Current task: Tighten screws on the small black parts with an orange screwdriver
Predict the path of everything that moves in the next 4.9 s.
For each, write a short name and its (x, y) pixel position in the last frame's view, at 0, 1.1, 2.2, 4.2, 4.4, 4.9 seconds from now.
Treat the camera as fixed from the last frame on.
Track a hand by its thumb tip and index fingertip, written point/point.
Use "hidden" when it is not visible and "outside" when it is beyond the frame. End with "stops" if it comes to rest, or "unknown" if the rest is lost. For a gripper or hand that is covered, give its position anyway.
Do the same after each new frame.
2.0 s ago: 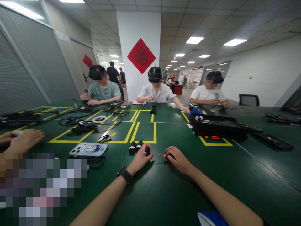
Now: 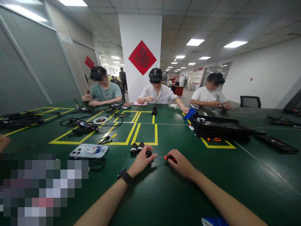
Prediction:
right hand: (170, 160)/(168, 159) (171, 159)/(168, 159) (171, 158)/(169, 157) (116, 184)/(107, 168) (97, 186)/(88, 169) (80, 184)/(73, 171)

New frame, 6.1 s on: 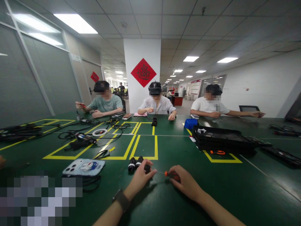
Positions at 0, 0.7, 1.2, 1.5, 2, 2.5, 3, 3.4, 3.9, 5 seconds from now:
orange and black screwdriver: (169, 174) (169, 173) (169, 176) (169, 175) (169, 177) (168, 177) (169, 177) (170, 178) (170, 178) (173, 184)
left hand: (155, 170)/(152, 166) (156, 170)/(152, 166) (155, 170)/(152, 165) (155, 170)/(152, 165) (155, 171)/(152, 166) (155, 171)/(152, 166) (156, 172)/(153, 167) (154, 174)/(153, 167) (154, 174)/(153, 167) (155, 176)/(152, 169)

